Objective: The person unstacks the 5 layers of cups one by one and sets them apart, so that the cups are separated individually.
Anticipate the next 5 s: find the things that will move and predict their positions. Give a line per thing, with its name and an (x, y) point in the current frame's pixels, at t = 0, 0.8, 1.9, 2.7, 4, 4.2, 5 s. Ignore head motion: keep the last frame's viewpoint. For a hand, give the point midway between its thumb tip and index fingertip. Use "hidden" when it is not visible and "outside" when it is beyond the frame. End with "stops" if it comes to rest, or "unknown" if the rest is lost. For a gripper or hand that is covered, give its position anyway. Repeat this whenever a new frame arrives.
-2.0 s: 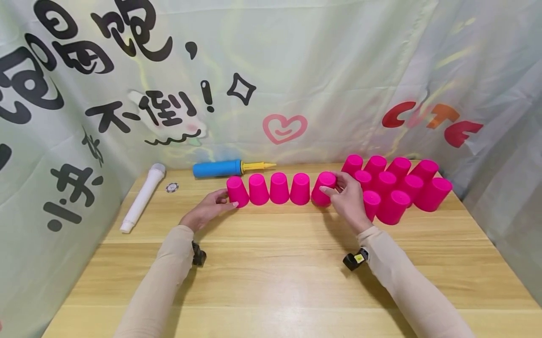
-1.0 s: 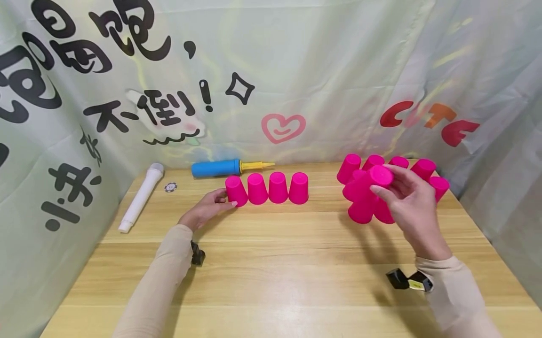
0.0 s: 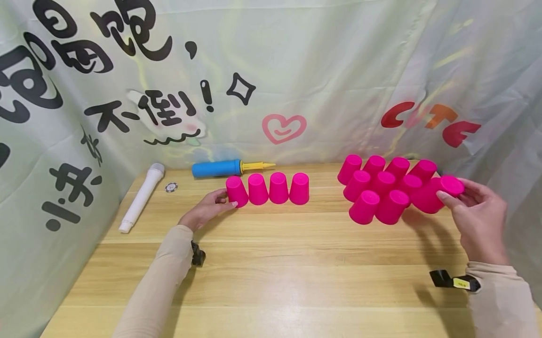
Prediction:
pink plastic cup: (439, 193) (421, 208) stops
pink plastic cup: (299, 189) (299, 189) (299, 189) (299, 189) (300, 188) (300, 189) (327, 206)
right hand: (451, 185) (433, 200) (434, 190) (360, 173) (305, 183) (306, 184) (335, 202)

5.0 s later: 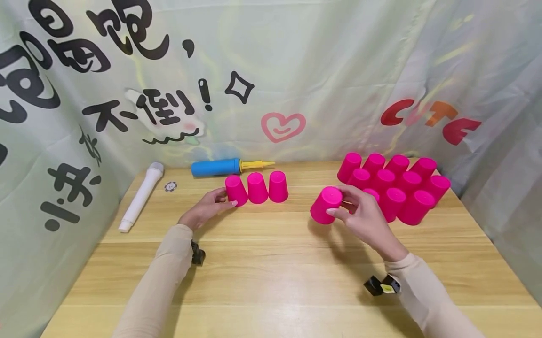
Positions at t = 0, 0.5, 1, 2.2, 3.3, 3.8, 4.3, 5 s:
pink plastic cup: (326, 205) (375, 215) (419, 227) (444, 214) stops
right hand: (334, 200) (385, 209) (429, 219) (461, 210) (431, 180) (339, 192) (294, 190) (282, 180)

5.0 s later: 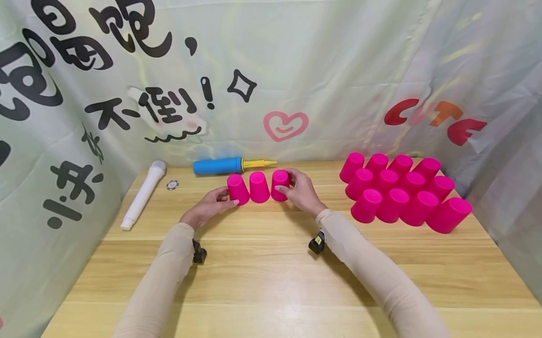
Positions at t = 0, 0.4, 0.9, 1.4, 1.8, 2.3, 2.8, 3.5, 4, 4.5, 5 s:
pink plastic cup: (280, 186) (282, 191) (297, 207) (336, 224) (364, 232) (376, 230) stops
right hand: (284, 180) (286, 185) (301, 202) (342, 217) (371, 224) (384, 225) (390, 217) (353, 197) (299, 198) (272, 188) (262, 179)

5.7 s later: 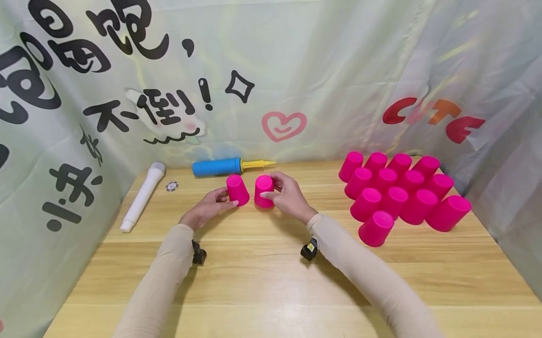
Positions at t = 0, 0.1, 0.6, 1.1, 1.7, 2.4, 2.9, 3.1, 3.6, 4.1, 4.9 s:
pink plastic cup: (264, 192) (268, 194) (288, 213) (333, 220) (399, 210) (418, 225) (407, 230) stops
pink plastic cup: (238, 190) (238, 190) (238, 190) (238, 190) (238, 190) (238, 190) (238, 190) (238, 190) (239, 191) (247, 193) (265, 201)
left hand: (239, 195) (239, 195) (239, 196) (239, 196) (239, 196) (239, 196) (239, 195) (239, 196) (241, 197) (249, 200) (266, 207)
right hand: (266, 185) (269, 189) (291, 208) (340, 217) (411, 205) (429, 218) (416, 223) (414, 222) (431, 213) (378, 206) (279, 197)

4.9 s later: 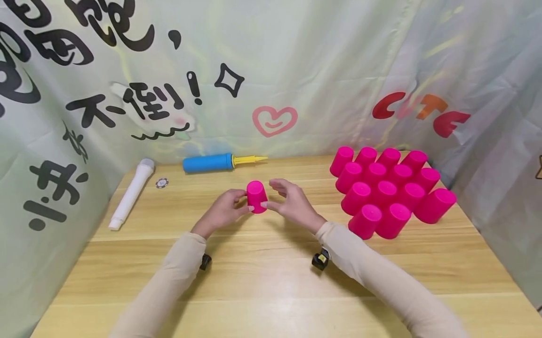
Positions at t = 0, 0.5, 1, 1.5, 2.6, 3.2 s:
pink plastic cup: (257, 197) (258, 198) (261, 200) (284, 219) (401, 249) (426, 241)
left hand: (258, 203) (251, 201) (242, 205) (238, 207) (228, 210) (220, 212)
right hand: (270, 193) (261, 191) (262, 195) (287, 214) (413, 244) (443, 235)

